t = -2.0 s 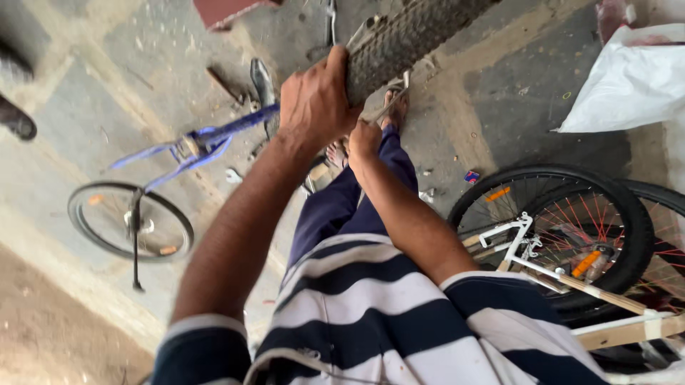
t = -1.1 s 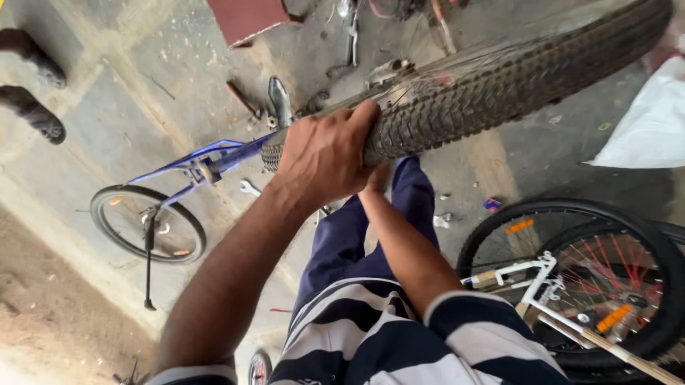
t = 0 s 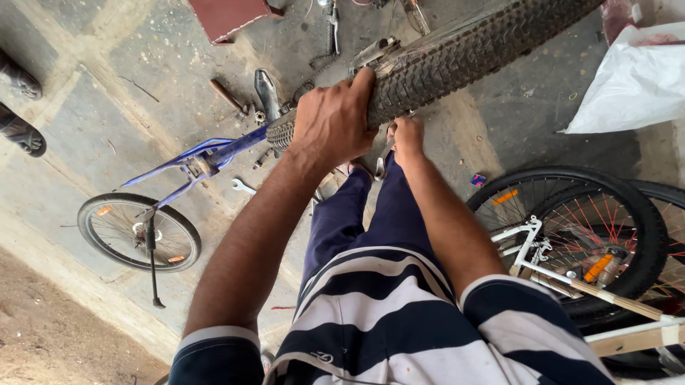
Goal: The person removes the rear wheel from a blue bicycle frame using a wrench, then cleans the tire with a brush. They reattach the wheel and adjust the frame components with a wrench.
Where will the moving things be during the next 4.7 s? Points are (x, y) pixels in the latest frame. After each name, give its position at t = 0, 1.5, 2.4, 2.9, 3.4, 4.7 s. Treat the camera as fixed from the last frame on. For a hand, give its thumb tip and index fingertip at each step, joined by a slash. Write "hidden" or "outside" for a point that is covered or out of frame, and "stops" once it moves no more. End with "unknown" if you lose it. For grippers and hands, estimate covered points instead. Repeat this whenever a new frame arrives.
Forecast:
muddy knobby-tire bicycle wheel: (433, 66) (432, 34) (438, 46) (449, 60) (442, 66) (438, 74)
silver offset ring wrench: (383, 158) hidden (419, 161) (441, 155) (444, 155) hidden
left hand: (366, 122)/(363, 87) (365, 171)/(364, 145) (365, 161)/(354, 117) (373, 163)/(360, 130) (390, 157)/(377, 136) (378, 152)/(375, 122)
right hand: (397, 109)/(396, 117) (386, 39)/(386, 42) (417, 98)/(412, 99) (414, 77)/(410, 81) (431, 124)/(428, 128) (390, 111)/(395, 95)

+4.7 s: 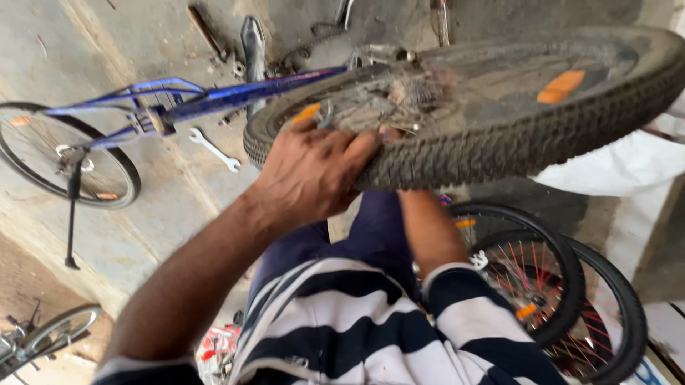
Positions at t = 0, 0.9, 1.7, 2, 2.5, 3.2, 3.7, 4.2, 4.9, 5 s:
muddy knobby-tire bicycle wheel: (455, 112) (448, 104) (431, 110) (387, 106) (421, 122) (411, 119) (403, 107) (398, 106) (368, 117) (365, 119)
silver offset ring wrench: hidden hidden (614, 69) (516, 63) (520, 92) (524, 95) (520, 78) (521, 79) (422, 28) (418, 30)
left hand: (364, 175)/(369, 142) (393, 130)/(395, 109) (384, 79)/(392, 42) (370, 127)/(358, 117) (417, 93)/(419, 88) (398, 105)/(416, 92) (403, 99)/(429, 87) (397, 104)/(421, 100) (469, 135)/(405, 114) (469, 136)/(408, 114)
right hand: (383, 114)/(393, 97) (389, 118)/(392, 108) (500, 118)/(515, 44) (477, 107)/(489, 49) (485, 129)/(494, 77) (491, 128)/(489, 80) (487, 117)/(485, 61) (490, 121)/(482, 53) (423, 47)/(431, 41) (429, 50)/(430, 45)

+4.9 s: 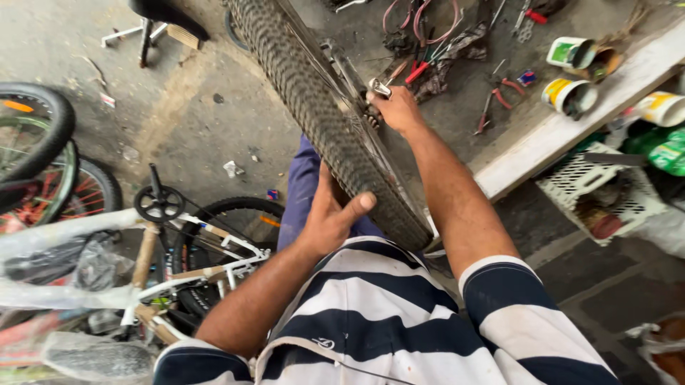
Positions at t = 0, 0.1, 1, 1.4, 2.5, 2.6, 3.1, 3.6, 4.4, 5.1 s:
muddy knobby-tire bicycle wheel: (326, 123) (324, 122) (319, 123) (319, 126) (346, 137) (345, 135) (353, 130) (359, 127) (357, 125) (363, 124)
silver offset ring wrench: (381, 89) (378, 88) (373, 95) (382, 85) (405, 219) (406, 215) (414, 211) (419, 210) stops
left hand: (371, 198)/(345, 145) (371, 199)/(348, 147) (371, 201)/(350, 148) (369, 200)/(347, 146) (345, 139)/(334, 125) (345, 136)/(336, 125) (357, 126)/(353, 125) (345, 119)/(348, 123) (344, 117)/(343, 128) (346, 114)/(350, 121)
right hand: (371, 100)/(377, 102) (371, 105)/(374, 103) (373, 104)/(373, 92) (373, 100)/(370, 91) (381, 216)/(407, 176) (379, 213)/(406, 172) (387, 210)/(418, 168) (392, 211)/(424, 167) (392, 215)/(422, 166) (396, 213)/(429, 160)

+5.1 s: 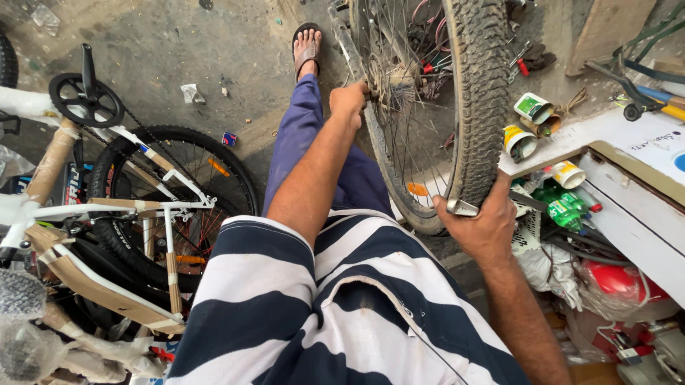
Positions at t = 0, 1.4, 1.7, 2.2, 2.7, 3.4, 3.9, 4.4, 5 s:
muddy knobby-tire bicycle wheel: (437, 105) (430, 109) (434, 108) (436, 113) (435, 109) (442, 115) (440, 105) (451, 110) (433, 109)
silver offset ring wrench: (463, 207) (464, 214) (469, 204) (457, 205) (462, 211) (496, 207) (485, 210) (507, 198) (486, 203)
left hand: (366, 85)/(364, 94) (367, 99)/(361, 87) (368, 101)/(364, 92) (365, 106)/(359, 89) (363, 97)/(357, 90) (368, 82)/(367, 76) (371, 84)/(368, 78) (375, 86)/(370, 81) (378, 108)/(370, 103)
right hand: (436, 199)/(489, 161) (439, 206)/(479, 178) (441, 194)/(481, 176) (432, 194)/(475, 169) (439, 199)/(478, 176) (458, 202)/(495, 185) (461, 197)/(501, 189) (471, 188)/(510, 174) (457, 192)/(495, 173)

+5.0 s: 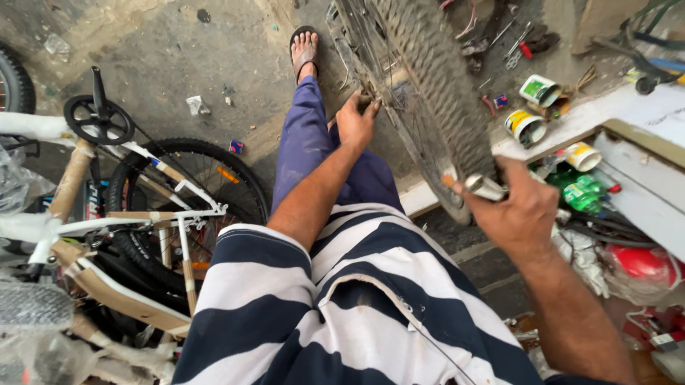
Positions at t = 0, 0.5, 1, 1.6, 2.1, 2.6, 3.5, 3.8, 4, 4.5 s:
muddy knobby-tire bicycle wheel: (426, 98) (429, 102) (426, 101) (408, 91) (403, 87) (547, 185) (543, 190) (525, 154) (529, 121) outside
silver offset ring wrench: (486, 188) (497, 179) (499, 179) (501, 192) (517, 212) (553, 232) (594, 255) (592, 204) (602, 176) outside
blue bicycle frame with fork: (348, 45) (344, 50) (342, 48) hidden hidden outside outside outside outside outside
left hand: (377, 103)/(368, 99) (369, 99)/(367, 98) (377, 103)/(373, 100) (384, 113)/(377, 109) (357, 61)/(374, 62) (357, 63)/(347, 56) (262, 90)/(250, 77) (244, 93)/(230, 86) (233, 100)/(219, 92) (244, 109)/(221, 101)
right hand: (456, 180)/(494, 158) (458, 178)/(496, 151) (460, 179)/(497, 152) (464, 189)/(487, 169) (482, 208)/(511, 183) (616, 315)/(663, 306) (574, 260)/(603, 262) (573, 214)/(607, 206) (580, 185)/(609, 177) (670, 54)/outside

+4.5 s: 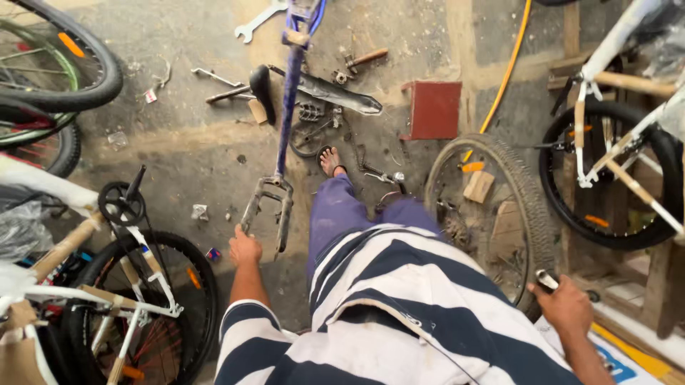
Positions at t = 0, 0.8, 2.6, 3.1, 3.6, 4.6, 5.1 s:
muddy knobby-tire bicycle wheel: (489, 219) (552, 64) hidden hidden hidden outside hidden
silver offset ring wrench: (547, 280) (647, 78) hidden hidden (387, 20) stops
blue bicycle frame with fork: (291, 91) (296, 72) (296, 21) (284, 46) (295, 61) (300, 50) hidden
left hand: (252, 232)/(237, 221) (335, 107)/(300, 89) (302, 67)/(268, 40) (260, 40)/(245, 42) (276, 20)/(264, 28) (289, 59)/(269, 67) unknown
right hand: (527, 284)/(554, 282) (613, 97)/(647, 82) unknown

